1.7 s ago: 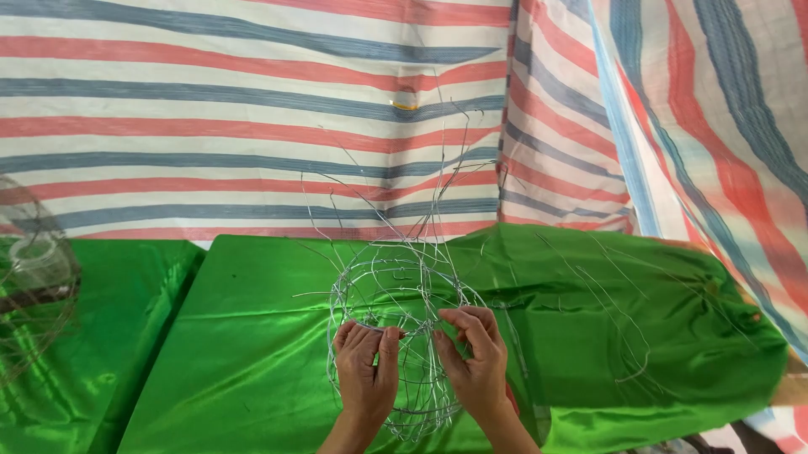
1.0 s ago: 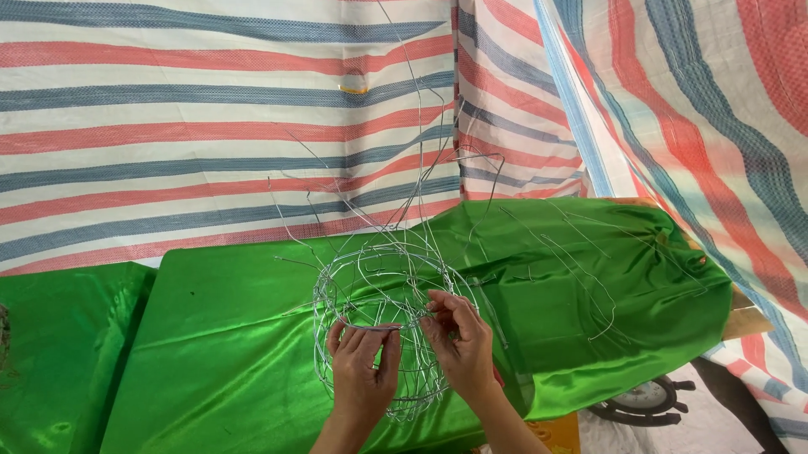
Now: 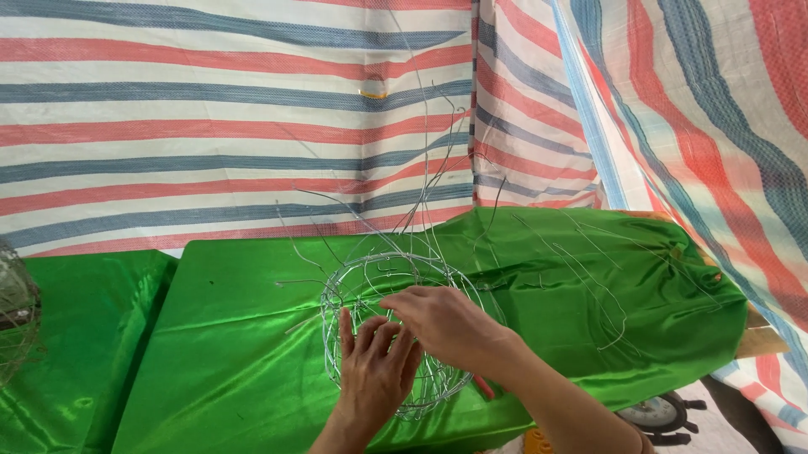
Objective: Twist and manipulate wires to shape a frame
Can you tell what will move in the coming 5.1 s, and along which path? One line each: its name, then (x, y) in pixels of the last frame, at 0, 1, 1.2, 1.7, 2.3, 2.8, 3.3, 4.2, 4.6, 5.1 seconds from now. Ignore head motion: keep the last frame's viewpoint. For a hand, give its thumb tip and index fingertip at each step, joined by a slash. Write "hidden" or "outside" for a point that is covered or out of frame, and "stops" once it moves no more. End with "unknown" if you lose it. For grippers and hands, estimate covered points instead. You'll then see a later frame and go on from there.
left hand: (420, 341)/(415, 328) (416, 335)/(414, 321) (417, 335)/(411, 333) (420, 339)/(408, 306) (423, 337)/(411, 320) (423, 331)/(413, 326) (425, 335)/(415, 334) (412, 318)/(406, 309) (419, 313)/(416, 313) (425, 313)/(413, 312)
right hand: (410, 320)/(384, 304) (371, 302)/(374, 305) (393, 311)/(388, 310) (382, 297)/(384, 295) (375, 313)/(379, 304) (393, 310)/(390, 313) (405, 297)/(395, 307) (373, 284)/(368, 262) (392, 283)/(377, 268) (385, 283)/(394, 301)

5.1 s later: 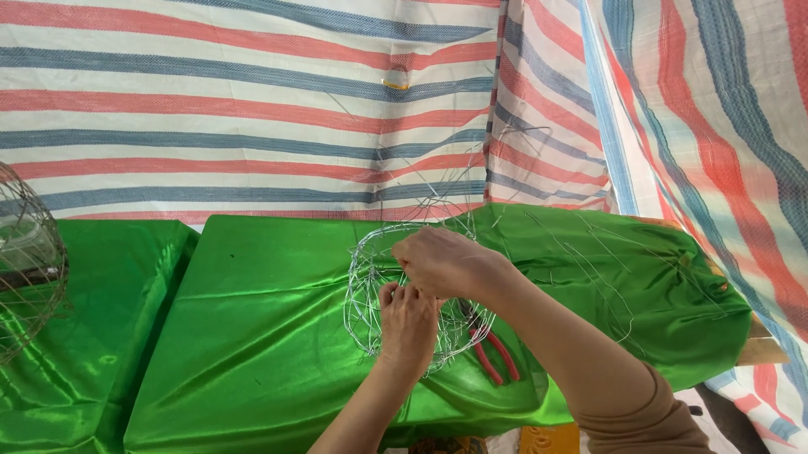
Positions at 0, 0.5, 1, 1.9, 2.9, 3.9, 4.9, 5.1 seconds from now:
left hand: (443, 297)/(432, 294) (441, 298)/(432, 295) (427, 300)/(428, 287) (433, 291)/(425, 274) (434, 276)/(414, 297) (431, 291)/(425, 277) (422, 292)/(424, 280) (417, 290)/(417, 286)
right hand: (412, 261)/(420, 279) (420, 274)/(420, 273) (416, 278)/(393, 252) (443, 289)/(436, 266) (430, 307)/(432, 260) (423, 311)/(425, 302) (417, 302)/(421, 285) (422, 299)/(423, 284)

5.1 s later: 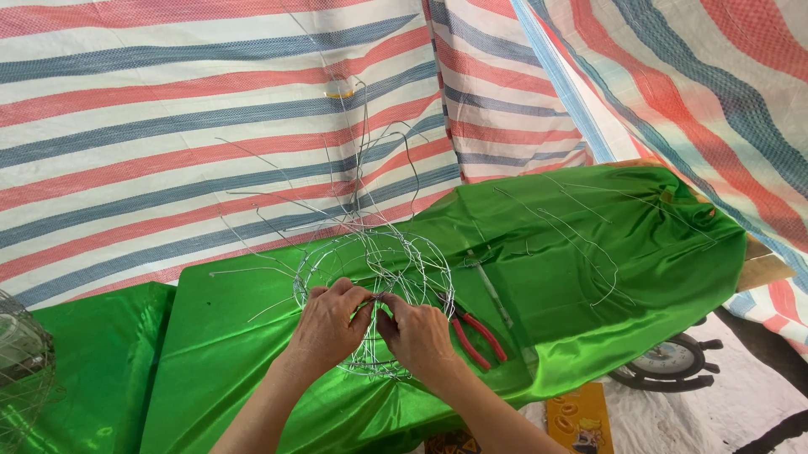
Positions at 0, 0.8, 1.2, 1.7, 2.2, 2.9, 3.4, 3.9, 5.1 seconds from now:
silver wire frame: (375, 293) (366, 286) (365, 284) (361, 284) (365, 282) (362, 282) (364, 280) (367, 280) (374, 280)
left hand: (370, 305)/(372, 300) (366, 293)/(371, 296) (366, 287)/(369, 281) (366, 283)/(374, 265) (343, 334)/(338, 335) (351, 316)/(350, 317) (354, 315)/(349, 325) (364, 322)/(352, 332) (392, 333)/(369, 323)
right hand: (380, 311)/(381, 296) (376, 319)/(374, 308) (376, 310)/(373, 296) (370, 296)/(373, 300) (374, 293)/(376, 299) (372, 291)/(377, 300) (382, 292)/(384, 301) (389, 281)/(387, 292) (396, 271)/(390, 279)

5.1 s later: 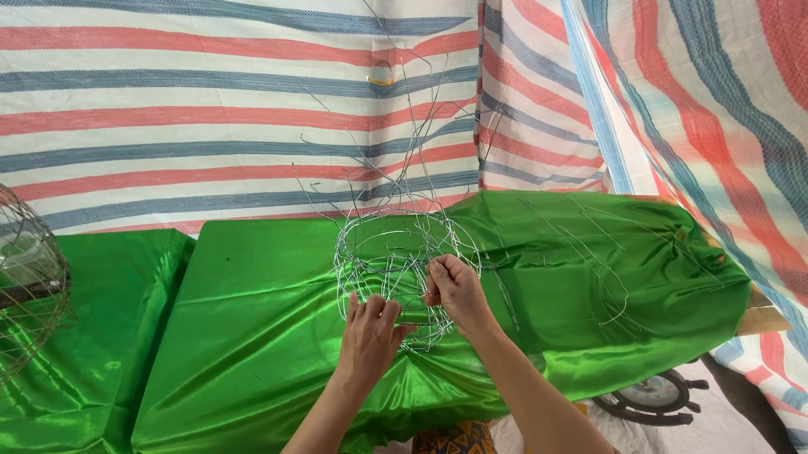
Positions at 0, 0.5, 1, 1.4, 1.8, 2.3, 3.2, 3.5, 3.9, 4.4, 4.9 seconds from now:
silver wire frame: (407, 274) (406, 274) (407, 275) (409, 278) (407, 277) (410, 277) (413, 284) (416, 282) (417, 283) (430, 285) (421, 287)
left hand: (414, 329)/(394, 315) (407, 328)/(397, 313) (411, 329)/(397, 316) (403, 320)/(395, 313) (395, 326)/(402, 294) (381, 328)/(408, 294) (401, 312)/(393, 298) (410, 316)/(381, 303) (402, 318)/(401, 299) (414, 329)/(413, 309) (417, 320)/(412, 308)
right hand: (432, 268)/(425, 275) (435, 262)/(430, 273) (436, 262)/(433, 272) (440, 267)/(436, 275) (444, 267)/(439, 274) (446, 272)/(435, 274) (449, 279)/(436, 283) (448, 267)/(445, 279) (439, 255)/(419, 230) (471, 266)/(477, 280) (454, 254)/(453, 267)

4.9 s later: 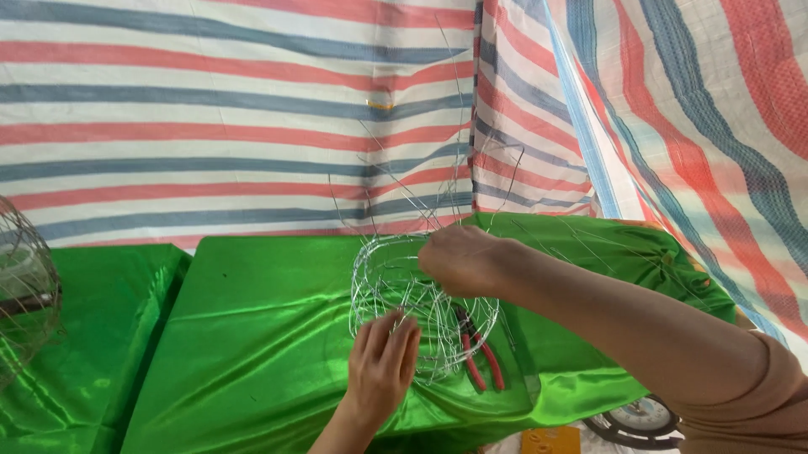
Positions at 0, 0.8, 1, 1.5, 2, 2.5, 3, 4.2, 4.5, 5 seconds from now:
silver wire frame: (423, 300) (418, 302) (417, 301) (414, 305) (416, 309) (419, 310) (418, 313) (406, 324) (409, 321) (411, 315)
left hand: (419, 332)/(414, 321) (411, 290)/(409, 290) (415, 297)/(411, 292) (411, 281)/(408, 283) (375, 251)/(386, 282) (368, 244)/(389, 259) (369, 240)/(388, 253) (396, 246)/(419, 258) (388, 235)/(417, 269) (401, 240)/(408, 228)
right hand: (456, 268)/(455, 281) (427, 254)/(432, 257) (468, 259)/(466, 272) (409, 255)/(400, 233) (414, 295)/(412, 289) (414, 298)/(411, 294) (405, 247)/(407, 205) (372, 219)/(353, 217) (378, 212)/(370, 212) (433, 225)/(430, 204)

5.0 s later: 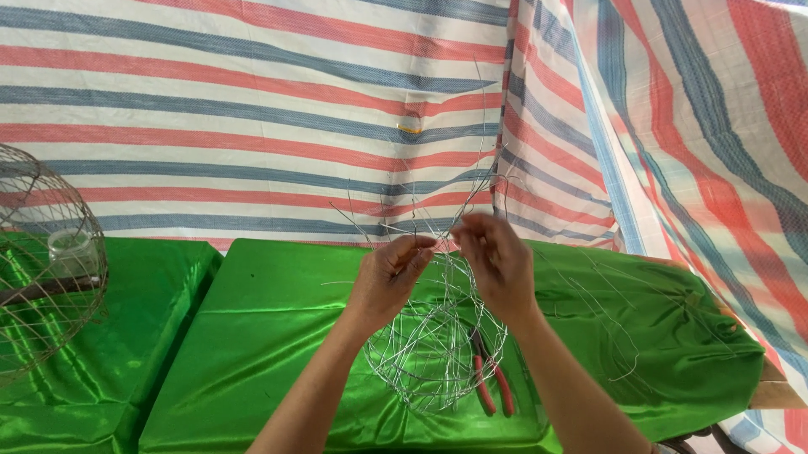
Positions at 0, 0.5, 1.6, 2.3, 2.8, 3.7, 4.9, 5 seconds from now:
silver wire frame: (436, 320) (438, 319) (417, 311) (416, 308) (409, 306) (400, 305) stops
left hand: (431, 249)/(438, 239) (364, 310)/(368, 303) (377, 343)/(361, 318) (381, 341)/(385, 333) (390, 362)/(388, 336) (384, 353)/(362, 328) (436, 367)/(433, 353) (435, 367)/(433, 354)
right hand: (462, 237)/(461, 217) (447, 328)/(454, 308) (436, 339)/(445, 307) (448, 333)/(450, 310) (463, 332)/(475, 307) (450, 331)/(447, 307) (448, 320)/(450, 299) (448, 318)/(450, 303)

